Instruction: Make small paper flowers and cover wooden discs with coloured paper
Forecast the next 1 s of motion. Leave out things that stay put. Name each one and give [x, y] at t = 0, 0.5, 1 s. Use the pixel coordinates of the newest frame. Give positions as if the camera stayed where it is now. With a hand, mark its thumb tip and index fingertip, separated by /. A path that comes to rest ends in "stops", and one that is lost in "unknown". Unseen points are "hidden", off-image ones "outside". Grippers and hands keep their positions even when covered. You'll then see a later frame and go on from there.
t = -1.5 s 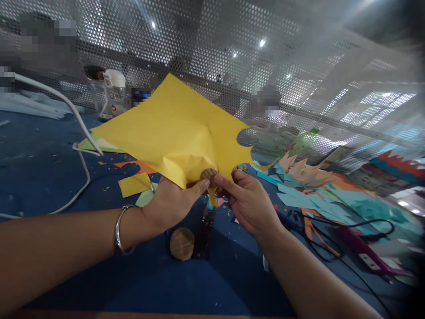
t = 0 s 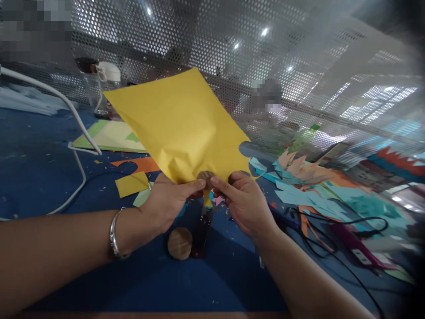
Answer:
large yellow paper sheet: [183, 126] [174, 118] [176, 115]
small wooden disc: [206, 180] [194, 172] [197, 171]
left hand: [211, 179]/[203, 175] [198, 170]/[191, 169] [200, 170]/[192, 169]
right hand: [210, 177]/[224, 189] [224, 193]/[224, 196] [270, 227]/[268, 225]

